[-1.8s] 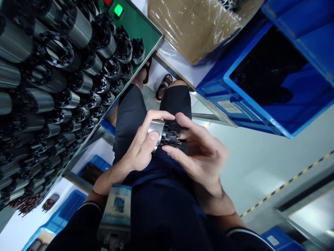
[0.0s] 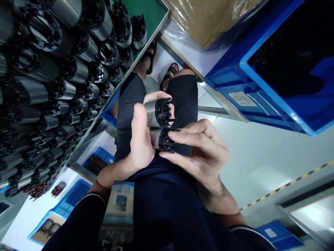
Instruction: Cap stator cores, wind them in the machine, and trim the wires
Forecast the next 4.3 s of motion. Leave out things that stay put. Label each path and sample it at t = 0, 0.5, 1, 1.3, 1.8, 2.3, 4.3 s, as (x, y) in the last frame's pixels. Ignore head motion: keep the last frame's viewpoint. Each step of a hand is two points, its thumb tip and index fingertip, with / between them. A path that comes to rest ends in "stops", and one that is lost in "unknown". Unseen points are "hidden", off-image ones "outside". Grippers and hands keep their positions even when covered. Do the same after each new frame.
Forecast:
steel stator core: (153, 113) (155, 112) (162, 115) (155, 112) (158, 118) (169, 121) (168, 130)
steel stator core: (155, 138) (156, 135) (158, 139) (153, 136) (154, 142) (164, 147) (172, 115)
black plastic end cap: (164, 112) (163, 111) (166, 115) (158, 111) (164, 116) (176, 119) hidden
black plastic end cap: (166, 139) (165, 136) (167, 140) (162, 137) (162, 145) (170, 150) hidden
left hand: (138, 91)/(170, 102) (140, 93)/(169, 104) (150, 92)/(170, 107) (142, 93)/(161, 105) (155, 94)/(171, 115) (160, 100)/(182, 117) (170, 109)/(178, 113)
right hand: (161, 152)/(171, 133) (162, 148)/(167, 136) (164, 147)/(164, 139) (158, 146)/(159, 132) (166, 154)/(156, 149) (174, 153)/(166, 152) (258, 65)/(259, 55)

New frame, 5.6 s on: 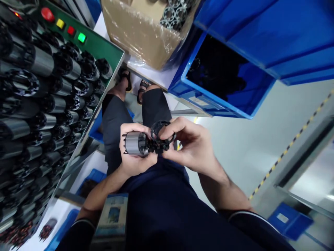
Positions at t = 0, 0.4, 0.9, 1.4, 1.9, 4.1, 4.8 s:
steel stator core: (134, 143) (138, 142) (136, 146) (121, 137) (125, 131) hidden hidden
steel stator core: hidden (144, 162) (141, 164) (134, 154) (130, 148) hidden hidden
black plastic end cap: (152, 146) (155, 143) (146, 147) (129, 136) (128, 129) hidden hidden
black plastic end cap: (163, 133) (174, 137) (160, 141) (149, 145) (141, 148) hidden hidden
black pronged end cap: hidden hidden hidden hidden hidden outside (278, 35)
left hand: (163, 148)/(141, 132) (135, 145)/(147, 131) (130, 147)/(149, 136) (125, 134)/(136, 128) (115, 120)/(132, 122) (161, 36)/(165, 22) outside/(169, 47)
right hand: (153, 154)/(162, 141) (149, 164)/(163, 153) (141, 166)/(149, 158) unknown

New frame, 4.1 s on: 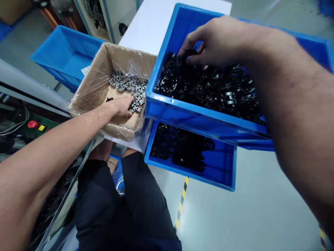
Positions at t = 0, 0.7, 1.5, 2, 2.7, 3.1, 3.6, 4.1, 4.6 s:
steel stator core: hidden (87, 214) outside outside outside outside outside outside outside
black pronged end cap: (189, 57) (174, 220) outside outside outside outside outside outside outside
black pronged end cap: hidden (184, 233) outside outside outside outside outside outside outside
left hand: (132, 116)/(134, 105) (51, 220)/(98, 195) outside unknown
right hand: (189, 59)/(181, 56) (176, 219)/(187, 218) outside outside outside outside outside outside outside

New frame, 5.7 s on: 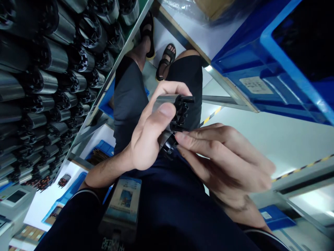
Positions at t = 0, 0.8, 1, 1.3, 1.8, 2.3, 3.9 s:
steel stator core: (165, 109) (156, 103) (157, 104) (170, 87) (166, 119) (160, 112) (181, 127)
steel stator core: (164, 139) (156, 130) (163, 130) (183, 150) (164, 139) (163, 127) (178, 158)
black pronged end cap: (182, 109) (162, 94) (163, 93) (152, 83) hidden hidden (167, 126)
black pronged end cap: (171, 145) (167, 131) (176, 127) (184, 136) hidden hidden hidden
black plastic end caps: hidden hidden hidden hidden hidden (277, 41) (216, 149)
left hand: (179, 92)/(189, 103) (146, 83)/(167, 89) (153, 80)/(170, 94) (178, 87)/(150, 77) (164, 109)/(182, 117) (157, 105)/(169, 110) (180, 123)/(190, 115)
right hand: (176, 142)/(168, 143) (168, 161)/(161, 121) (160, 147)/(180, 122) (175, 154)/(183, 127) (305, 44)/(291, 46) (259, 57)/(259, 44) (209, 155)/(203, 147)

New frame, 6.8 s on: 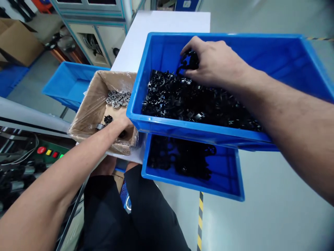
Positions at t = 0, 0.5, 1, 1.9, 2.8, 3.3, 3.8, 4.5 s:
steel stator core: hidden (84, 140) outside outside outside outside outside outside
steel stator core: hidden (90, 149) outside hidden hidden hidden hidden hidden
black pronged end cap: (190, 60) (214, 30) outside outside outside outside outside outside
right hand: (182, 69)/(188, 56) (200, 45)/(214, 15) outside outside outside unknown

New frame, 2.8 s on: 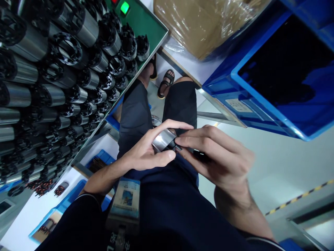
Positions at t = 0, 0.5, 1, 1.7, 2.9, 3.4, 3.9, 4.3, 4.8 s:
steel stator core: (162, 141) (167, 141) (163, 144) (169, 148) (163, 134) (163, 139) (155, 122) stops
black pronged end cap: (173, 143) (173, 146) (172, 150) (181, 154) (172, 139) (174, 144) (163, 121) (166, 119) (167, 120)
black pronged end cap: hidden hidden hidden hidden (200, 149) (202, 154) (188, 143) (172, 141) (170, 142)
left hand: (176, 155)/(188, 127) (187, 147)/(181, 146) (165, 136)/(183, 139) (189, 178)/(201, 119) (178, 152)/(187, 133) (182, 158)/(180, 133) (146, 108)/(168, 117) (152, 108)/(167, 110) (154, 111)/(169, 111)

